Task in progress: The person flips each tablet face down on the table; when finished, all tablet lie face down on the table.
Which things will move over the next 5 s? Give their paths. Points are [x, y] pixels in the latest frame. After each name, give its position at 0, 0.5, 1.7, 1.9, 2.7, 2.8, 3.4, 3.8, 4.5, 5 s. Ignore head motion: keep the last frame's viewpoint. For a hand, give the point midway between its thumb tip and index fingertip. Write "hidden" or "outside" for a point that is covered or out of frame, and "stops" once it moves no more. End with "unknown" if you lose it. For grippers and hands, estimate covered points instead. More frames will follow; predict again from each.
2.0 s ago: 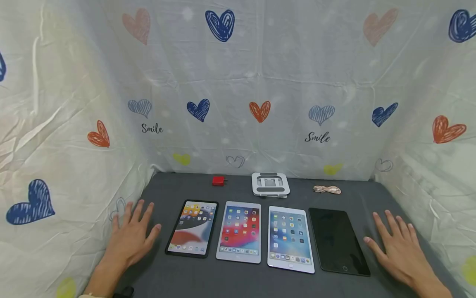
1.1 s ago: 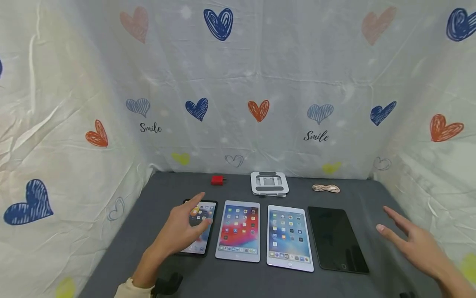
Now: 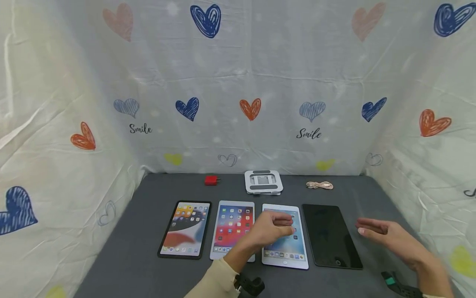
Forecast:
black tablet with gray back: [331, 235] [331, 235] [346, 235] [346, 231] [324, 225] [321, 225] [311, 230] [321, 232] [335, 234] [335, 234]
left hand: [293, 225] [306, 229] [322, 233] [322, 223] [318, 200] [313, 200] [293, 205] [300, 211] [312, 218] [306, 216]
right hand: [358, 225] [354, 232] [367, 221] [367, 215] [329, 203] [324, 204] [329, 219] [343, 226] [358, 224] [360, 224]

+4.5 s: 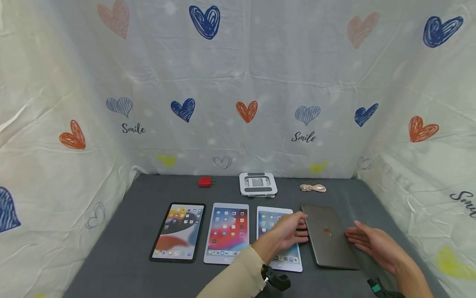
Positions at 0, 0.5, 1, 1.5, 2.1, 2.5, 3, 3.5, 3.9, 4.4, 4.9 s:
white and gold tablet with blue wallpaper: [278, 238] [278, 238] [278, 238] [278, 238] [278, 238] [279, 237] [280, 235] [291, 231] [306, 230] [300, 227] [291, 226]
left hand: [307, 220] [301, 219] [274, 211] [256, 218] [257, 224] [260, 224] [260, 224] [273, 227] [283, 223] [290, 204] [284, 200]
right hand: [350, 226] [352, 226] [343, 222] [317, 226] [299, 230] [299, 228] [303, 223] [314, 214] [326, 210] [314, 203] [296, 202]

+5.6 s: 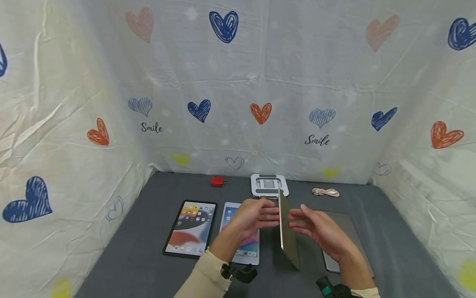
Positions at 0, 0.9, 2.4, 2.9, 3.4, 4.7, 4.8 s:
white and gold tablet with red wallpaper: [239, 233] [239, 233] [239, 233] [239, 233] [239, 233] [254, 229] [258, 229]
left hand: [271, 204] [265, 219] [244, 212] [218, 214] [217, 223] [236, 225] [237, 226]
right hand: [295, 208] [307, 230] [311, 221] [284, 219] [265, 228] [273, 214] [276, 213]

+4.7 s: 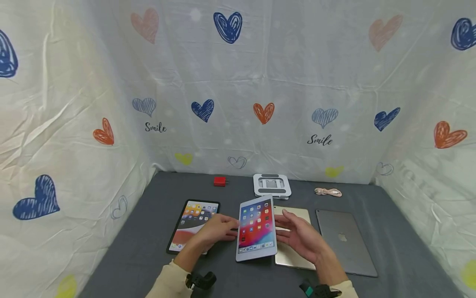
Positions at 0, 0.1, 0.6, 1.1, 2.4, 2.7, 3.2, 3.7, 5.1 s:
white and gold tablet with red wallpaper: [257, 228] [261, 228] [267, 227] [261, 225] [240, 225] [238, 227] [241, 229] [246, 230] [245, 232]
left hand: [239, 224] [240, 225] [250, 208] [258, 200] [225, 202] [220, 206] [220, 212] [226, 216] [175, 212]
right hand: [276, 213] [279, 212] [283, 208] [271, 206] [260, 217] [261, 225] [261, 230] [265, 230] [237, 213]

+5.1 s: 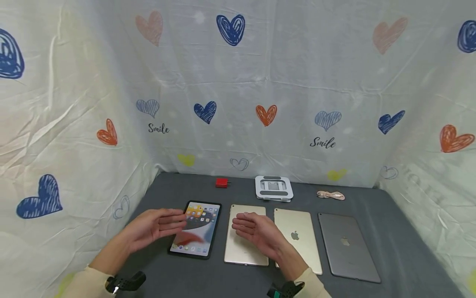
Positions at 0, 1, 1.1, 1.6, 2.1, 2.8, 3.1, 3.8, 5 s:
thin-bezel gray tablet with colorful wallpaper: [196, 228] [196, 228] [196, 228] [204, 226] [218, 227] [211, 226] [204, 223] [192, 225] [197, 228]
left hand: [176, 212] [169, 218] [170, 218] [180, 222] [200, 213] [206, 199] [199, 196] [178, 200] [178, 213]
right hand: [238, 215] [219, 224] [220, 223] [224, 217] [235, 213] [217, 208] [212, 209] [209, 222] [220, 227]

